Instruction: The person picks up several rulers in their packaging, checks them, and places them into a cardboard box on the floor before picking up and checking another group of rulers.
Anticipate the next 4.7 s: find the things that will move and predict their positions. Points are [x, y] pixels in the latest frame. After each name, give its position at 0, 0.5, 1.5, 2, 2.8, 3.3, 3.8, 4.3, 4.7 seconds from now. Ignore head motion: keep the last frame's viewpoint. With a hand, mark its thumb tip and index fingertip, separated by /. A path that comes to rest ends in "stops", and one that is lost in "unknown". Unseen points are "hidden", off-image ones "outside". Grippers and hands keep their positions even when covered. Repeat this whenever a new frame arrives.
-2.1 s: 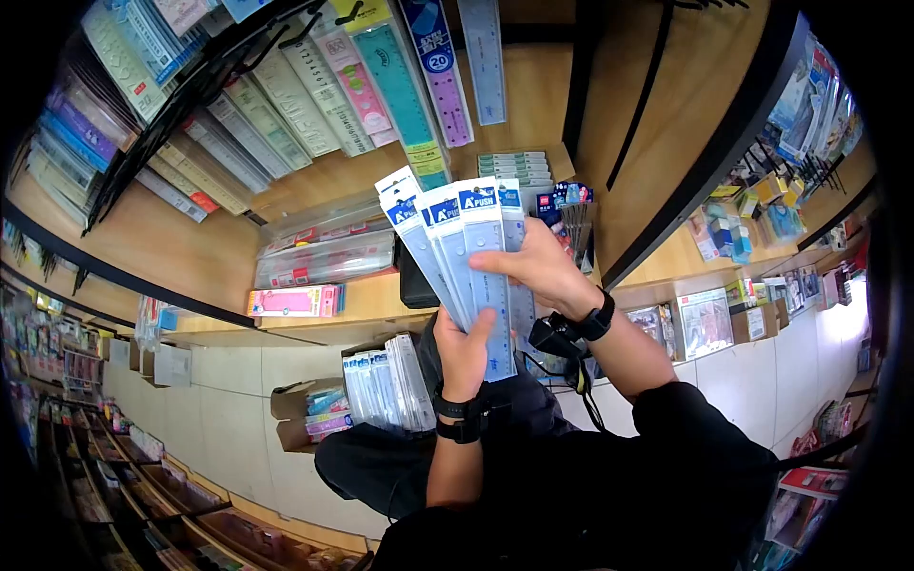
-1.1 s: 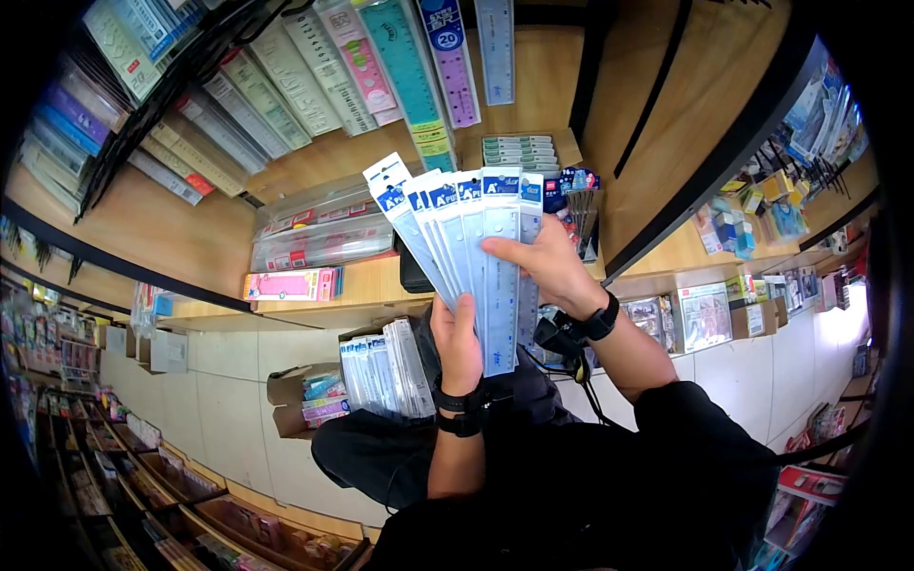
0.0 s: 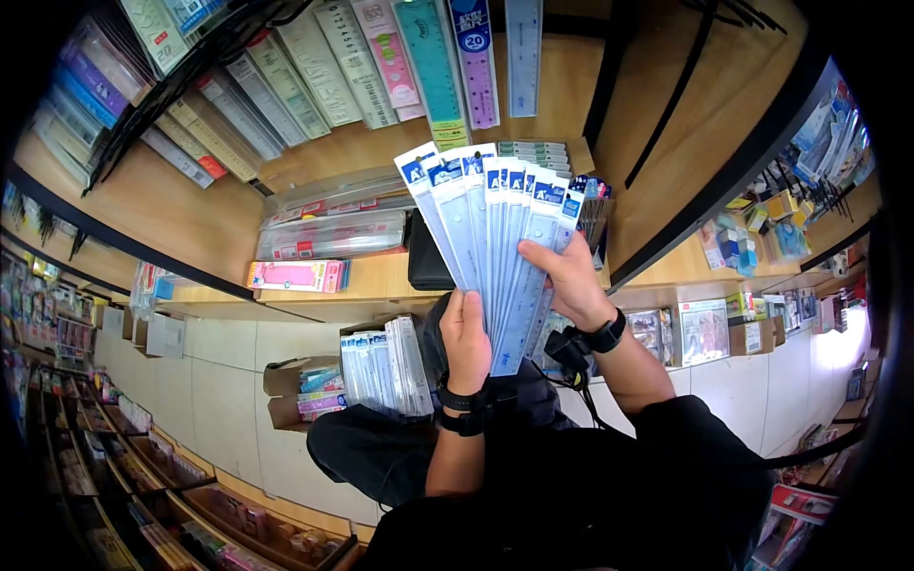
bundle of packaged blue rulers: [486, 243] [480, 242] [522, 232] [498, 283] [436, 264] [395, 321] [385, 349] [377, 361] [375, 361]
few packaged clear rulers: [548, 278] [548, 278] [558, 215] [545, 245] [526, 286] [408, 322] [396, 345] [396, 355] [393, 353]
left hand: [471, 290]/[481, 272] [475, 293]/[474, 266] [554, 298]/[536, 262] [504, 304]/[487, 272] [473, 295]/[464, 285] [426, 335]/[425, 323] [393, 361]/[403, 347] [378, 367]/[401, 357] [402, 376]/[393, 355]
right hand: [522, 244]/[518, 214] [520, 245]/[517, 216] [523, 223]/[537, 165] [493, 304]/[486, 265] [539, 218]/[505, 221] [375, 265]/[372, 265] [360, 299]/[360, 293] [353, 314]/[356, 304] [346, 312]/[349, 302]

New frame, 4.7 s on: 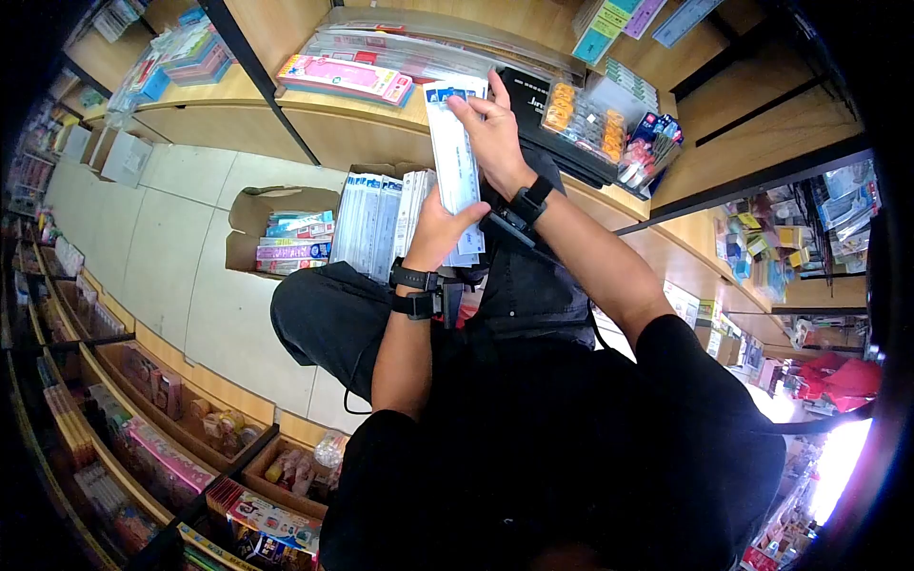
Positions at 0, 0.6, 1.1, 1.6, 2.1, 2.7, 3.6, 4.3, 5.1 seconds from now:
bundle of packaged blue rulers: [451, 171] [438, 171] [252, 246] [293, 196] [620, 160] [544, 130] [548, 135] [550, 143] [571, 153]
few packaged clear rulers: [468, 174] [461, 171] [404, 217] [417, 224] stops
left hand: [482, 197]/[472, 174] [445, 184]/[445, 179] [267, 238]/[277, 236] [340, 210]/[344, 216] [602, 161]/[605, 129] [569, 155]/[556, 148] [562, 154]/[547, 148] [561, 164]/[540, 145] [564, 159]/[549, 146]
right hand: [450, 101]/[450, 97] [476, 87]/[464, 89] [407, 154]/[396, 164] [448, 86]/[419, 99] [583, 162]/[583, 142] [673, 43]/[689, 49] [686, 43]/[679, 32] [675, 48]/[675, 39] [669, 40]/[694, 40]

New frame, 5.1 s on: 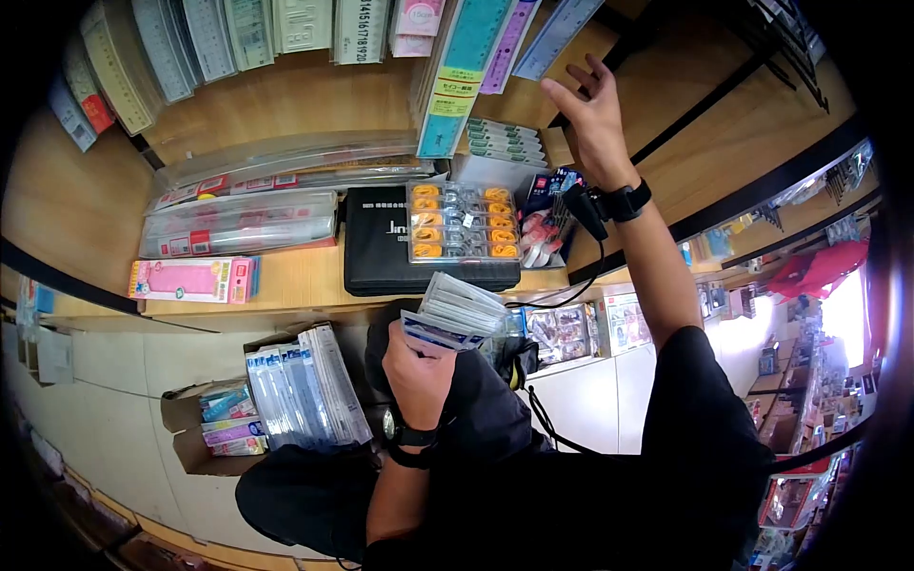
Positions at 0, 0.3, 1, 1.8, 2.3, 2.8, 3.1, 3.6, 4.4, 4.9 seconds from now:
bundle of packaged blue rulers: [454, 317] [465, 315] [480, 329] [479, 335] [432, 300] [453, 259] [468, 298] [464, 297] [457, 290] [455, 347]
small stack of packaged blue rulers: hidden hidden hidden hidden hidden hidden hidden hidden [460, 306] [483, 381]
small stack of packaged blue rulers: [557, 34] [572, 40] [574, 20] [575, 30] [579, 17] stops
left hand: [448, 327]/[424, 321] [443, 327]/[425, 317] [430, 333]/[421, 316] [430, 332]/[420, 320] [446, 320]/[423, 316] [465, 315]/[436, 316] [465, 315]/[437, 312] [461, 313]/[434, 304] [468, 315]/[437, 309] [456, 371]/[489, 372]
right hand: [547, 82]/[578, 59] [533, 55]/[591, 31] [539, 25]/[556, 18] [549, 38]/[550, 24] [555, 157]/[550, 95] [516, 299]/[514, 277] [518, 287]/[512, 260] [516, 296]/[526, 257] [501, 278]/[501, 262] [512, 295]/[514, 297]

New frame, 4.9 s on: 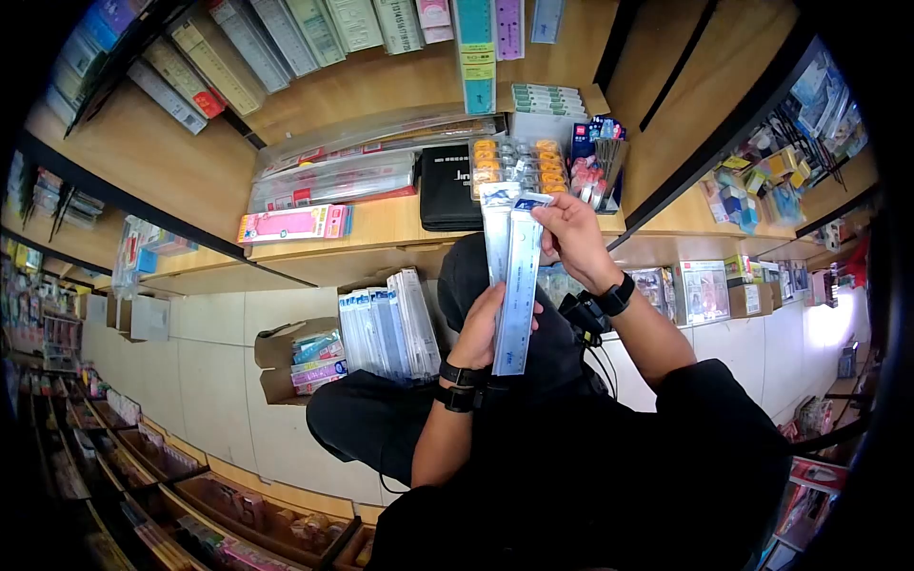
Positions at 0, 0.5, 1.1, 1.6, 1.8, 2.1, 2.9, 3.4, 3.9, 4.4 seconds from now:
bundle of packaged blue rulers: [497, 257] [500, 258] [520, 126] [543, 56] stops
small stack of packaged blue rulers: [518, 285] [558, 242] [599, 80] [616, 1] outside outside outside stops
left hand: [497, 277]/[528, 284] [514, 280]/[543, 281] [587, 183]/[586, 155] [622, 113]/[616, 91] [628, 109]/[618, 83] [627, 103]/[619, 90] stops
right hand: [536, 207]/[540, 210] [604, 159]/[601, 156] outside outside outside outside outside outside outside outside

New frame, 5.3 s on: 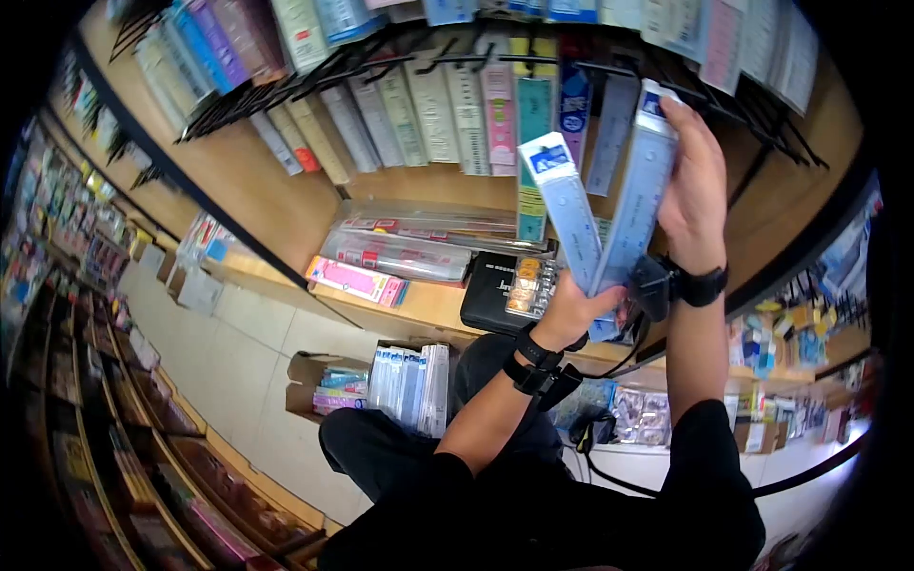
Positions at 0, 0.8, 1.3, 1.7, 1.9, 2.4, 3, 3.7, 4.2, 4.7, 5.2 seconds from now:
bundle of packaged blue rulers: [574, 228] [579, 226] [585, 224] [583, 219] [583, 217] [588, 221] [593, 215] [580, 217] [592, 211] [578, 212] [579, 215]
left hand: [621, 284]/[621, 276] [619, 283]/[620, 262] [621, 283]/[623, 263] [615, 279]/[615, 266] [614, 279]/[612, 264] [613, 282]/[610, 271] [614, 283]/[613, 276] [598, 277]/[595, 271] [601, 273]/[599, 250] [590, 268]/[588, 240] [613, 274]/[619, 268]
right hand: [667, 101]/[660, 96] [672, 102]/[661, 95] [673, 100]/[655, 97] [673, 97]/[659, 93] [671, 92]/[659, 88] [672, 92]/[671, 87] [669, 89]/[695, 96] [670, 94]/[676, 87] [675, 93]/[686, 89] [674, 96]/[685, 87] [664, 98]/[671, 93]

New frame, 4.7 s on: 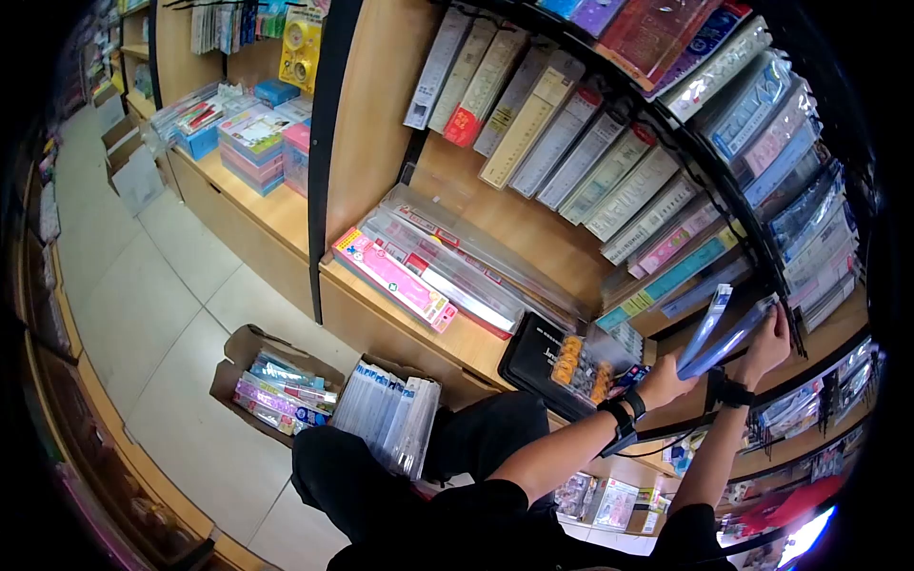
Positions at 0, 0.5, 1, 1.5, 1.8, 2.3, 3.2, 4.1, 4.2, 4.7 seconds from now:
bundle of packaged blue rulers: [700, 335] [693, 335] [691, 335] [685, 328] [686, 331] [622, 336] [427, 331] [353, 342] [357, 343] [380, 368]
small stack of packaged blue rulers: [730, 340] [730, 339] [732, 340] [721, 331] [726, 334] [733, 323] [715, 319] [703, 298] [702, 302] [688, 276]
left hand: [696, 373]/[694, 354] [702, 380]/[702, 377] [701, 378]/[701, 374] [697, 373]/[698, 360] [697, 375]/[696, 367] [638, 347]/[631, 352] [453, 337]/[458, 343] [375, 339]/[380, 344] [378, 340]/[383, 345] [402, 364]/[405, 369]
right hand: [775, 303]/[777, 299] [775, 304]/[776, 302] [773, 304]/[775, 302] [757, 325]/[764, 317] [764, 311]/[757, 301] [762, 295]/[757, 287] [761, 297]/[758, 287] [737, 276]/[746, 254] [736, 277]/[743, 254] [716, 266]/[725, 248]

